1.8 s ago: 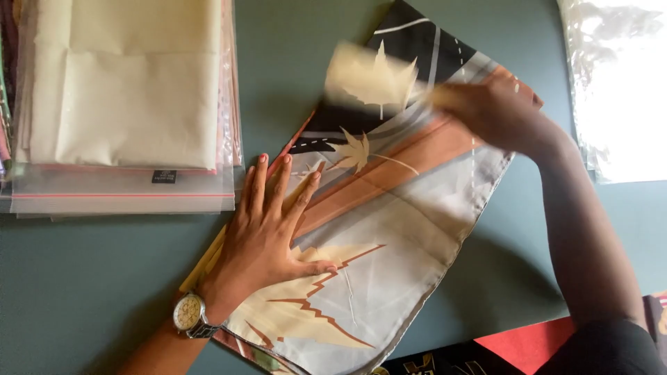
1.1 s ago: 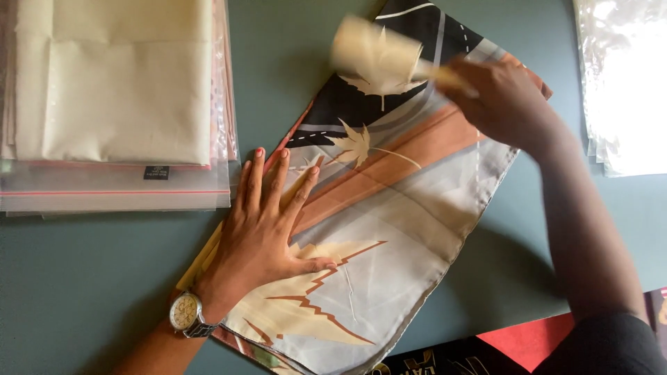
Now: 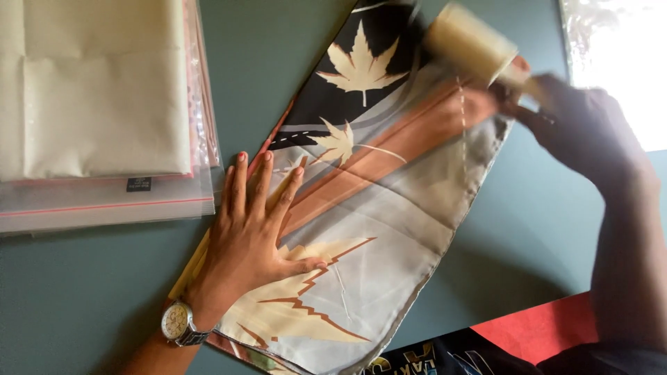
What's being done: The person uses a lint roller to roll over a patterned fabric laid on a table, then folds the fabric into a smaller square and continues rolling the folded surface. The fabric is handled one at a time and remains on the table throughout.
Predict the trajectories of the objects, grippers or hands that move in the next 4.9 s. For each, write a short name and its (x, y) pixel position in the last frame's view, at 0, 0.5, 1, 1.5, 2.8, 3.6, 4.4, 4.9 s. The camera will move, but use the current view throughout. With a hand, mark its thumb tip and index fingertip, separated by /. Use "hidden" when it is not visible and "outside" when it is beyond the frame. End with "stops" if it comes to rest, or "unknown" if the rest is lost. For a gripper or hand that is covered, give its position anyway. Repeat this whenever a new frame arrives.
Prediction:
cream lint roller: (484, 52) (495, 112) (528, 61) (433, 75) (491, 31) (507, 27) (409, 23) (393, 84)
leaf-patterned satin fabric: (359, 190) (359, 190) (359, 190) (354, 200) (383, 183) (375, 170) (367, 165) (367, 165)
left hand: (326, 266)/(298, 169) (327, 266)/(301, 168) (327, 267)/(300, 169) (321, 268)/(296, 170) (428, 55)/outside (472, 225)/(500, 150) (328, 206)/(303, 139) (326, 201)/(299, 135)
right hand: (521, 114)/(531, 98) (556, 143)/(544, 137) (530, 128)/(561, 126) (459, 127)/(467, 117) (518, 74)/(534, 71) (525, 70)/(547, 70) (463, 58)/(459, 65) (459, 90)/(453, 95)

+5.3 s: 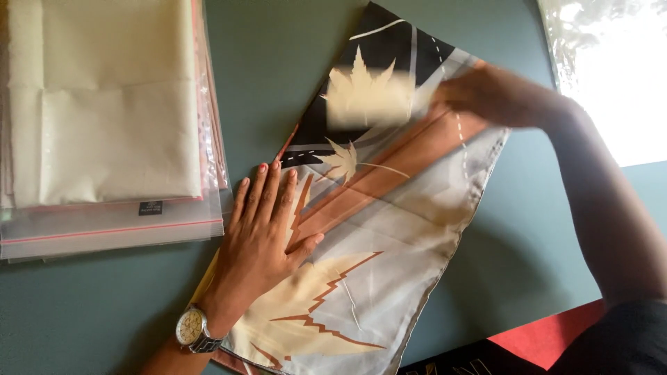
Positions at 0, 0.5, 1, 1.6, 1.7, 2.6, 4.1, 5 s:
cream lint roller: (381, 98) (400, 164) (432, 129) (529, 82) (483, 150) (452, 212) (530, 93) (562, 37)
left hand: (323, 234)/(293, 172) (322, 236)/(293, 173) (332, 253)/(290, 172) stops
right hand: (469, 95)/(436, 108) (458, 157)/(444, 153) (495, 140)/(486, 150) (578, 142)/(560, 136) (543, 183)/(529, 182) (511, 220)/(494, 221) (584, 148)/(564, 146) (519, 89)/(542, 91)

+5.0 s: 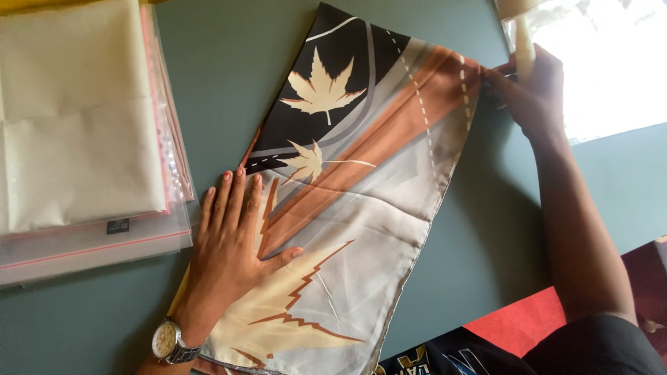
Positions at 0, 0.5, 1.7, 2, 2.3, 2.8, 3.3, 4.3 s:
cream lint roller: (519, 15) (513, 13) (463, 116) (405, 144) (428, 53) (387, 42) (347, 55) (452, 141)
right hand: (483, 71)/(505, 71) (500, 69)/(508, 69) (521, 151)/(515, 153) (459, 170)/(449, 157) (466, 94)/(465, 62) (441, 80)/(428, 57) (418, 78)/(410, 82) (508, 143)/(514, 160)

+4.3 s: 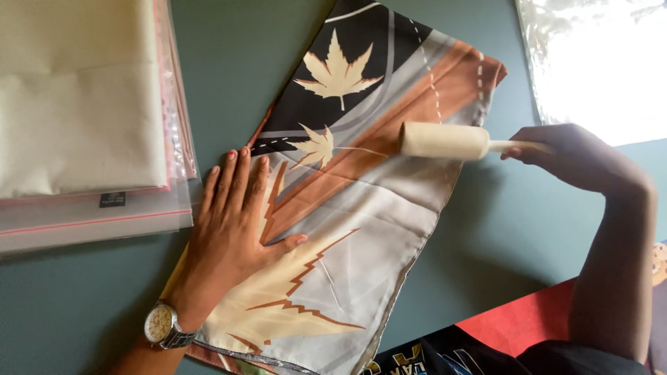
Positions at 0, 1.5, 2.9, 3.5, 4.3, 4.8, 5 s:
cream lint roller: (456, 143) (455, 27) (363, 5) (305, 109) (333, 105) (283, 236) (287, 205)
leaf-patterned satin fabric: (339, 184) (338, 186) (361, 146) (357, 133) (347, 123) (349, 115) (349, 115)
left hand: (307, 241)/(263, 159) (309, 240)/(264, 160) (358, 337)/(370, 258) (293, 252)/(276, 185) (244, 244)/(228, 240) (191, 244)/(185, 267) (170, 260)/(182, 248)
right hand: (511, 149)/(515, 165) (468, 88)/(479, 71) (401, 23)/(412, 19) (353, 119)/(360, 79) (387, 146)/(394, 128) (357, 254)/(340, 227) (372, 231)/(347, 218)

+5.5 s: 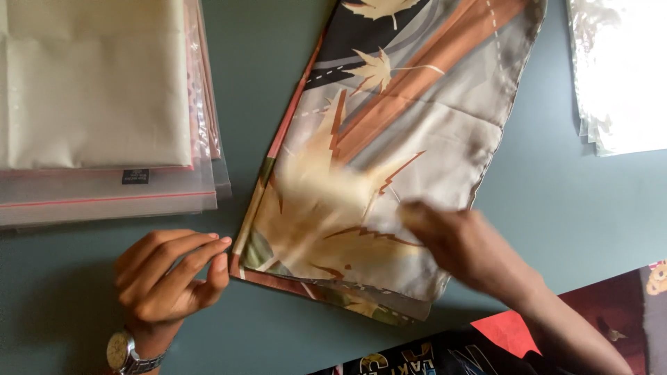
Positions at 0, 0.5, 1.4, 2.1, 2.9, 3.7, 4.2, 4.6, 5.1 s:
cream lint roller: (339, 192) (377, 119) (331, 228) (354, 232) (345, 226) (372, 188) (360, 184) (345, 194) (360, 112)
left hand: (217, 245)/(227, 243) (254, 247)/(249, 256) (251, 241)/(251, 228) (259, 243)/(257, 240) (297, 287)/(281, 223) (300, 265)/(291, 211) (268, 279)/(268, 258) (267, 264)/(252, 262) (259, 262)/(230, 283)
right hand: (423, 229)/(403, 224) (429, 182)/(429, 168) (412, 249)/(395, 224) (425, 257)/(409, 252) (405, 254)/(396, 242) (423, 226)/(419, 213) (444, 228)/(418, 222) (415, 221)/(405, 231) (404, 161)/(406, 149)

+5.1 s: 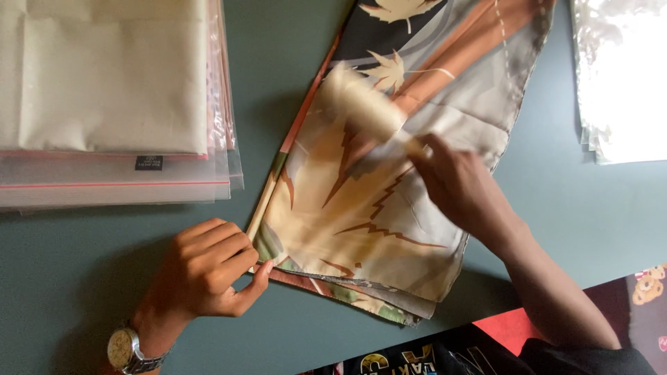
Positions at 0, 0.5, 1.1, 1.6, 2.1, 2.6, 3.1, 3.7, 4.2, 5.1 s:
cream lint roller: (371, 110) (351, 170) (384, 179) (387, 255) (402, 288) (438, 204) (441, 265) (454, 286) (471, 206) (479, 205)
left hand: (269, 255)/(239, 275) (231, 252)/(218, 258) (267, 240)/(266, 240) (267, 240)/(254, 243) (281, 248)/(247, 246) (277, 245)/(249, 246) (280, 245)/(251, 244) (350, 323)/(351, 271) (345, 329)/(349, 277) (345, 334)/(347, 286)
right hand: (413, 160)/(415, 149) (430, 207)/(422, 226) (451, 222)/(425, 220) (438, 269)/(417, 262) (456, 289)/(433, 276) (480, 231)/(475, 239) (486, 282)/(499, 291) (504, 292)/(498, 298) (510, 238)/(514, 256) (526, 233)/(512, 242)

